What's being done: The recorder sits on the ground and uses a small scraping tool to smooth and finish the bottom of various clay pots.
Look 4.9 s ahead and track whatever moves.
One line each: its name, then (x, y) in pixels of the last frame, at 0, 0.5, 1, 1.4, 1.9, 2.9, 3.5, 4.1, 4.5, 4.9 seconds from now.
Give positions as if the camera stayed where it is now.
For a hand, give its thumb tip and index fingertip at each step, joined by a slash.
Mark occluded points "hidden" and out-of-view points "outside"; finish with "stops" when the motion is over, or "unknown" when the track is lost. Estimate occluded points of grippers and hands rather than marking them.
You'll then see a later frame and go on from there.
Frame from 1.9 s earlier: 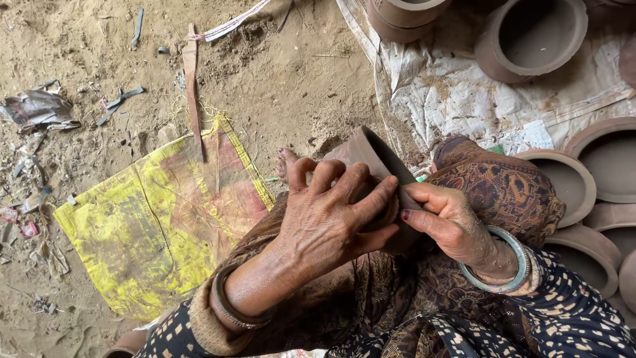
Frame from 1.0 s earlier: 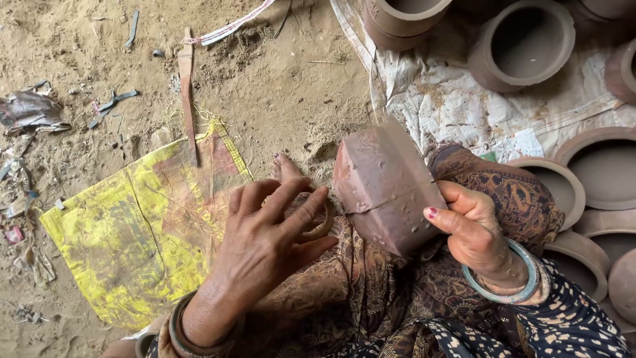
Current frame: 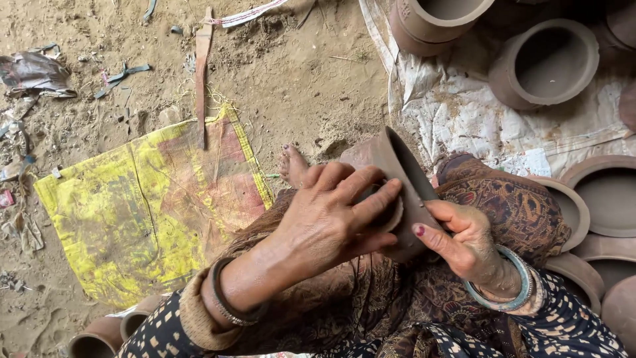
brown clay pot: (388, 193) (395, 195) (391, 195) (393, 197) (393, 195) (388, 184) (407, 188) (412, 194) (412, 197) (410, 199)
small ring-shaped scraper: (379, 208) (377, 203) (336, 193) (348, 178) (379, 182) (356, 177) (402, 205) (411, 222) (403, 188) (424, 198)
left hand: (389, 245)/(397, 182) (390, 237)/(389, 170) (351, 245)/(342, 155) (362, 212)/(348, 138) (392, 221)/(375, 144) (377, 209)/(357, 139) (410, 228)/(423, 179) (418, 248)/(433, 198) (412, 220)/(412, 157) (429, 224)/(435, 169)
right hand: (422, 232)/(412, 215) (427, 235)/(416, 220) (427, 236)/(419, 217) (438, 229)/(424, 218) (426, 234)/(415, 221) (431, 187)/(417, 194) (448, 180)/(423, 174) (454, 187)/(425, 176) (454, 194)/(426, 182) (450, 200)/(419, 189)

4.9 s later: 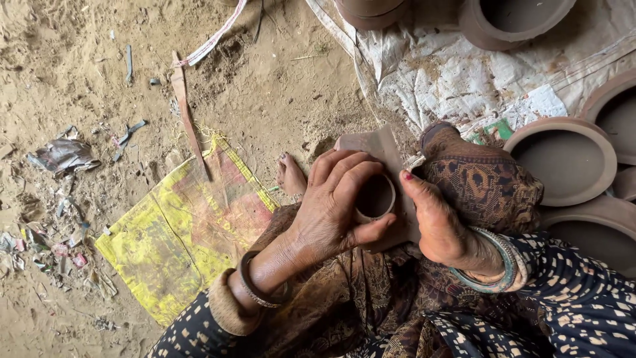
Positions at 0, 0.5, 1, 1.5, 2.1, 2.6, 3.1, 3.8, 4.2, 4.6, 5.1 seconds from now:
brown clay pot: (378, 187) (375, 183) (369, 185) (370, 183) (369, 179) (340, 188) (340, 198) (371, 177) stops
small ring-shaped scraper: (373, 196) (360, 178) (337, 175) (339, 200) (374, 198) (318, 166) (268, 137) (341, 227) (348, 218) (354, 218) (350, 220)
left hand: (388, 219)/(373, 163) (378, 204)/(357, 149) (356, 203)/(334, 139) (356, 223)/(339, 160) (390, 222)/(377, 169) (280, 149)/(299, 144) (277, 137)/(258, 110) (360, 254)/(336, 192) (361, 240)/(351, 195) (368, 248)/(356, 192) (366, 239)/(360, 192)
right hand: (416, 177)/(386, 172) (412, 167)/(375, 166) (417, 156)/(370, 159) (415, 159)/(376, 156) (415, 157)/(379, 153) (406, 259)/(374, 207) (405, 209)/(399, 195) (412, 143)/(379, 136) (413, 147)/(379, 140) stops

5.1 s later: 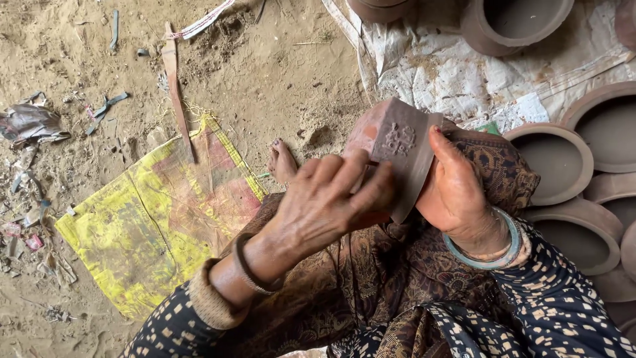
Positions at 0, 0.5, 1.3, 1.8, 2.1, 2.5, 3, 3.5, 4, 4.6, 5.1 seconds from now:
brown clay pot: (393, 159) (378, 160) (362, 168) (357, 170) (355, 171) (367, 167) (371, 168) (369, 171) (373, 168) (380, 163) (385, 157)
small ring-shaped scraper: (371, 191) (289, 126) (324, 154) (371, 181) (351, 184) (316, 190) (291, 186) (326, 188) (354, 186) (335, 185) (347, 180)
left hand: (383, 213)/(387, 162) (291, 125)/(295, 108) (341, 183)/(318, 117) (390, 215)/(388, 154) (363, 216)/(369, 166) (338, 225)/(326, 167) (319, 219)/(310, 170) (344, 229)/(344, 174) (361, 214)/(369, 167) (347, 220)/(349, 166) (357, 212)/(359, 158)
right hand: (437, 130)/(400, 122) (430, 155)/(395, 141) (397, 192)/(377, 180) (398, 199)/(375, 185) (389, 195)/(371, 188) (402, 191)/(380, 172) (409, 195)/(386, 173) (403, 200)/(381, 184) (407, 191)/(385, 176) (434, 170)/(404, 147) (439, 163)/(408, 140)

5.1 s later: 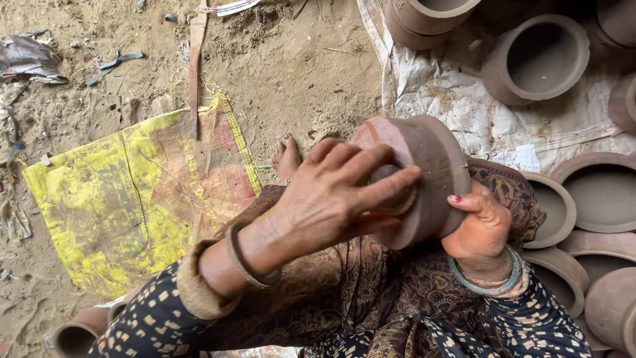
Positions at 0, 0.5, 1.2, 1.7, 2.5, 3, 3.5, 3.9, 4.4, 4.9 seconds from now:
brown clay pot: (409, 181) (400, 184) (395, 191) (391, 209) (375, 215) (383, 201) (374, 193) (397, 183) (391, 172) (396, 175)
small ring-shaped scraper: (391, 191) (416, 201) (406, 205) (429, 204) (380, 160) (347, 121) (354, 116) (341, 85) (414, 189) (407, 193)
left hand: (390, 224)/(413, 172) (417, 232)/(435, 187) (403, 232)/(421, 189) (417, 230)/(460, 192) (375, 196)/(406, 144) (356, 151)/(359, 94) (338, 112)/(356, 125) (346, 92)/(340, 61) (413, 229)/(433, 175) (414, 234)/(428, 170)
right hand: (462, 198)/(435, 171) (460, 196)/(406, 174) (459, 200)/(398, 187) (421, 243)/(399, 194) (419, 245)/(390, 226) (428, 228)/(399, 209) (415, 263)/(409, 225) (442, 188)/(425, 169) (435, 208)/(421, 213) (433, 207)/(408, 198)

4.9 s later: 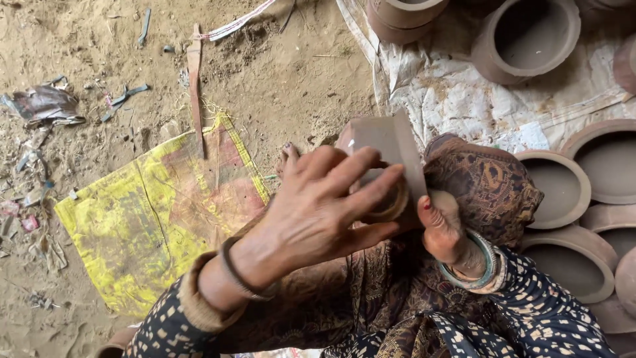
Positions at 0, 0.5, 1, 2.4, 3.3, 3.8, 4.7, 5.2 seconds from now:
brown clay pot: (381, 171) (380, 185) (380, 180) (368, 200) (380, 185) (385, 182) (391, 183) (375, 197)
small ring-shaped scraper: (381, 194) (373, 195) (390, 207) (332, 121) (393, 203) (408, 212) (359, 203) (297, 141)
left hand: (394, 234)/(398, 169) (383, 235)/(387, 171) (393, 243)/(404, 183) (318, 114)/(349, 134) (394, 241)/(409, 188) (401, 245)/(421, 192) (366, 230)/(374, 190) (271, 110)/(312, 116)
right hand: (421, 201)/(396, 194) (421, 212)/(397, 205) (426, 216)/(411, 199) (400, 276)/(399, 224) (443, 209)/(398, 197) (454, 204)/(397, 195) (462, 194)/(402, 184) (430, 226)/(393, 207)

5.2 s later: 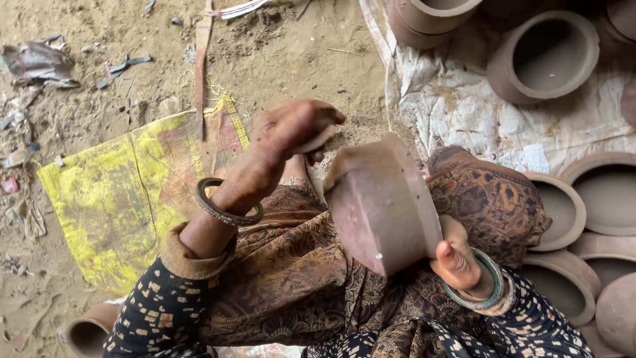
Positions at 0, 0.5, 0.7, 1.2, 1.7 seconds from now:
brown clay pot: (383, 204) (351, 225) (350, 219) (335, 122) (402, 103)
small ring-shaped scraper: (316, 137) (349, 305) (347, 292) (334, 156) hidden
left hand: (296, 102)/(332, 116) (351, 332)/(346, 288) (348, 321)/(342, 286) (352, 166)/(337, 157) (415, 147)/(393, 135)
right hand: (435, 237)/(398, 216) (389, 297)/(391, 279) (390, 288)/(393, 263) (405, 322)/(409, 294) (417, 310)/(411, 302)

